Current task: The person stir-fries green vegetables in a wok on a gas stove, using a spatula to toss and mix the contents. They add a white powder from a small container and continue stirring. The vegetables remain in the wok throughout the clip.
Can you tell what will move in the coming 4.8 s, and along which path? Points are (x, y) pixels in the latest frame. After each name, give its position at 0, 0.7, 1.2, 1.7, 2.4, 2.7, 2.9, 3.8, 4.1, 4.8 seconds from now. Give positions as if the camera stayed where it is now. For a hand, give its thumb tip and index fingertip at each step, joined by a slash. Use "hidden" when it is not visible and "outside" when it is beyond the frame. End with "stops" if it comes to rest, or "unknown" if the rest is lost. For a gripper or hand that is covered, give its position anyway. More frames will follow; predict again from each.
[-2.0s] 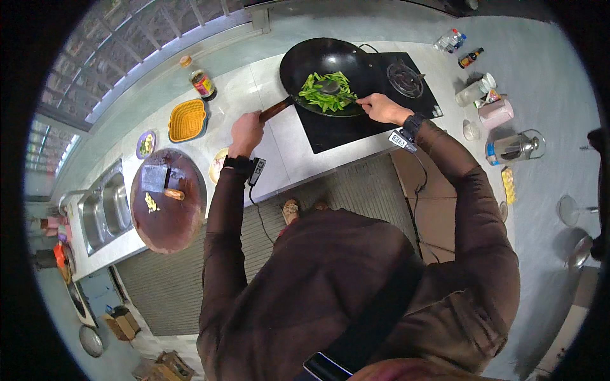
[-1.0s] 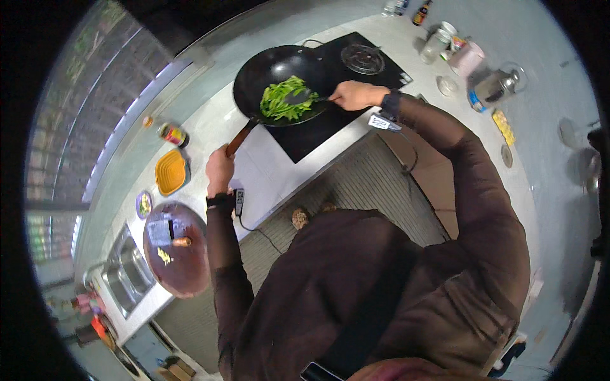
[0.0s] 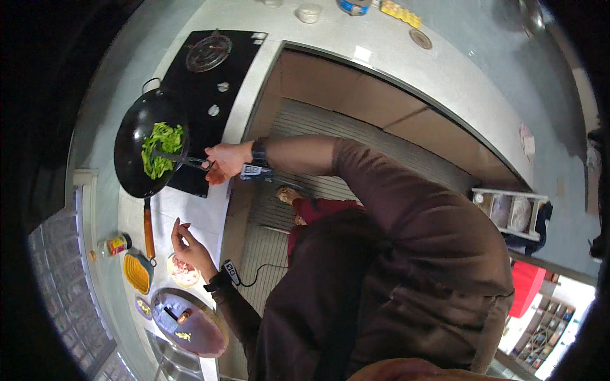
metal spatula: (181, 159) hidden hidden hidden hidden hidden hidden hidden hidden (221, 185)
white plate with gray motif: hidden hidden hidden hidden (408, 70) (411, 67) (410, 67) (393, 109) (397, 121) (338, 240)
brown cabinet door: (367, 98) (367, 98) (375, 105) (345, 111) (314, 133) (298, 137) (300, 135) (332, 121) (353, 122) hidden
left hand: (183, 227)/(179, 220) (285, 204)/(286, 203) (356, 154)/(357, 154) (375, 143)/(375, 129) (336, 151)/(320, 139) (317, 157)/(295, 156) (318, 157)/(298, 149) (343, 154)/(339, 141) (378, 157)/(370, 146) (352, 264)/(337, 258)
right hand: (207, 152)/(203, 169) (420, 111)/(412, 111) (421, 110)/(421, 107) (401, 151)/(392, 156) (417, 78)/(410, 81) (423, 71)/(416, 69) (424, 72)/(418, 69) (406, 115)/(402, 117) (414, 120)/(408, 124) (337, 219)/(339, 217)

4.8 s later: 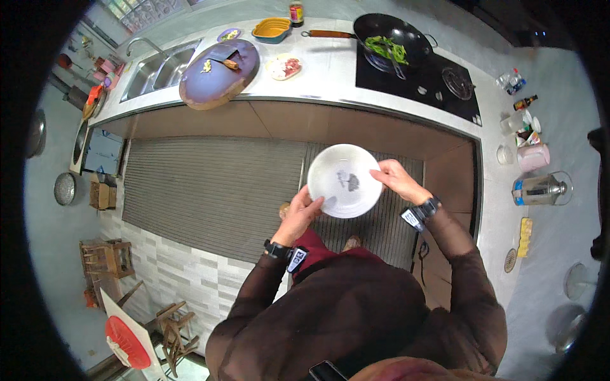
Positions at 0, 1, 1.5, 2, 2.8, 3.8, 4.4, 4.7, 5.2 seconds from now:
white plate with gray motif: (345, 180) (128, 123) (125, 93) (142, 73) (148, 79) (147, 77) (145, 75) (146, 71) (138, 76)
metal faucet handle: hidden (138, 60) (158, 57) (162, 55) (159, 57) (165, 57) (167, 59) (167, 59) (176, 59)
left hand: (321, 199)/(323, 185) (125, 138)/(126, 133) (121, 105)/(124, 101) (136, 83)/(139, 78) (141, 83)/(146, 82) (140, 82)/(145, 80) (140, 79)/(141, 76) (140, 75)/(142, 69) (133, 81)/(134, 76)
right hand: (369, 172)/(367, 180) (157, 87)/(159, 92) (166, 61)/(175, 54) (171, 64)/(177, 55) (165, 69)/(169, 58) (166, 66)/(169, 59) (159, 68)/(161, 67) (163, 67)/(164, 68) (176, 62)/(176, 64)

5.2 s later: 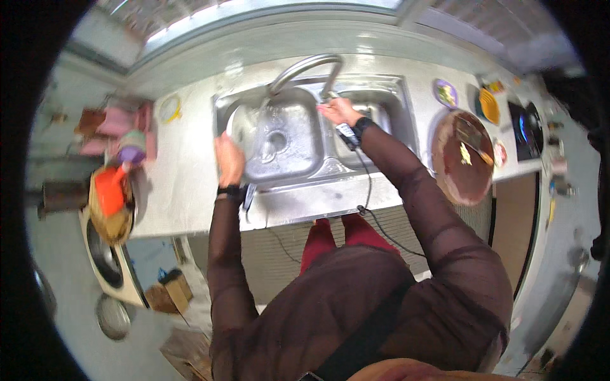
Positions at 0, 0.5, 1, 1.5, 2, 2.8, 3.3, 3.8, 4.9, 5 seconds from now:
metal spatula: hidden hidden (538, 152) (538, 152) (538, 152) (538, 152) (541, 140) (551, 148) (539, 139) (540, 137)
white plate with gray motif: (239, 132) (224, 145) (226, 152) (367, 149) (480, 174) (507, 176) (502, 159) (501, 151) stops
left hand: (230, 146)/(227, 134) (210, 165)/(203, 146) (208, 167)/(204, 154) (343, 165)/(342, 163) (470, 179)/(465, 172) (503, 178)/(499, 175) (497, 164)/(493, 160) (497, 164)/(493, 156) (497, 162)/(496, 165) (495, 162)/(495, 164)
right hand: (327, 102)/(322, 104) (341, 92)/(332, 93) (400, 124)/(396, 123) (481, 190)/(477, 191) (506, 218)/(503, 212) (540, 176)/(544, 174) (542, 158)/(541, 153) (559, 147)/(556, 146) (543, 145)/(540, 143) (544, 143)/(540, 141)

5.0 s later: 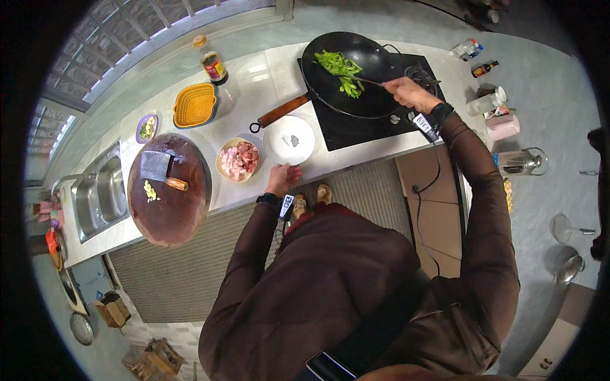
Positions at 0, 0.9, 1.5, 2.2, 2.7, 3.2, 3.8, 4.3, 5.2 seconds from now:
metal spatula: (364, 80) (393, 90) (355, 92) (365, 108) (384, 90) (358, 77) (362, 103) (365, 105) (375, 100)
green vegetables: (340, 70) (351, 80) (340, 83) (340, 86) (341, 83) (335, 81) (344, 85) stops
left hand: (287, 163)/(294, 165) (282, 169)/(290, 170) (256, 134)/(256, 130) (264, 112)/(266, 114) (262, 116)/(263, 117) (260, 117)/(263, 118) (256, 119)/(260, 120) (244, 137)/(249, 141) (385, 169)/(385, 171)
right hand: (387, 88)/(382, 89) (420, 96)/(418, 92) (386, 118)/(373, 104) (399, 115)/(390, 110) (409, 89)/(405, 88) (385, 99)/(375, 89) (395, 127)/(383, 114) (387, 134)/(382, 117) (474, 140)/(479, 139)

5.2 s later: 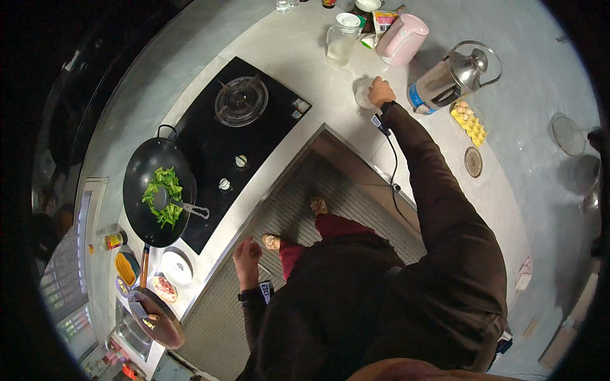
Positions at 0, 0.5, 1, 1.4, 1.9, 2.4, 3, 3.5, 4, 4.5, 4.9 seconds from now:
small clear container of white powder: (365, 94) (365, 94) (367, 92) (366, 93) (260, 201) (210, 273) (186, 295) (180, 299) (175, 284) (177, 274) (179, 273)
clear plastic lid: (366, 91) (394, 114) (391, 120) (387, 128) (379, 143) hidden hidden hidden hidden hidden hidden
small spoon: hidden (368, 96) (368, 96) (368, 96) (368, 96) (234, 219) (207, 237) (204, 243) (196, 225) (187, 161) (188, 126)
left hand: (247, 240)/(252, 238) (254, 224)/(260, 221) (252, 223)/(257, 221) (261, 213)/(266, 210) (233, 213)/(253, 189) (195, 288)/(202, 260) (180, 306)/(181, 285) (174, 304)/(180, 286) (168, 292)/(174, 273) (172, 282)/(178, 263) (174, 276)/(180, 259)
right hand: (369, 90)/(377, 82) (395, 114)/(401, 111) (380, 101)/(381, 93) (381, 93)/(379, 100) (280, 172)/(270, 177) (234, 288)/(219, 296) (175, 301)/(173, 298) (187, 296)/(177, 303) (160, 273)/(163, 273) (140, 205)/(145, 210) (146, 156)/(151, 163)

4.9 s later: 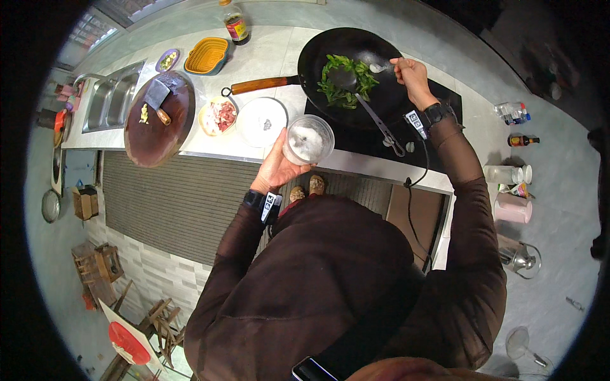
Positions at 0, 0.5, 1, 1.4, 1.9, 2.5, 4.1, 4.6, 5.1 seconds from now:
metal spatula: (365, 105) (365, 105) (365, 105) (365, 105) (365, 105) (367, 95) (381, 104) (356, 94) (362, 112)
small clear container of white powder: (308, 140) (306, 140) (307, 131) (298, 142) (204, 126) (234, 60) (241, 72) stops
small spoon: (380, 68) (388, 65) (351, 91) (305, 129) hidden hidden hidden hidden hidden
left hand: (280, 129)/(305, 130) (280, 129)/(307, 131) (282, 123)/(310, 124) (266, 129)/(295, 127) (190, 125)/(219, 116) (227, 65)/(234, 67) (237, 78)/(243, 85) (227, 93)/(246, 105) (281, 77)/(286, 68)
right hand: (398, 59)/(390, 64) (404, 64)/(398, 64) (382, 83)/(368, 87) (313, 133)/(308, 126) (396, 144)/(403, 112) (405, 117)/(400, 108) (413, 124)/(406, 117) (377, 129)/(371, 111) (399, 140)/(392, 132)

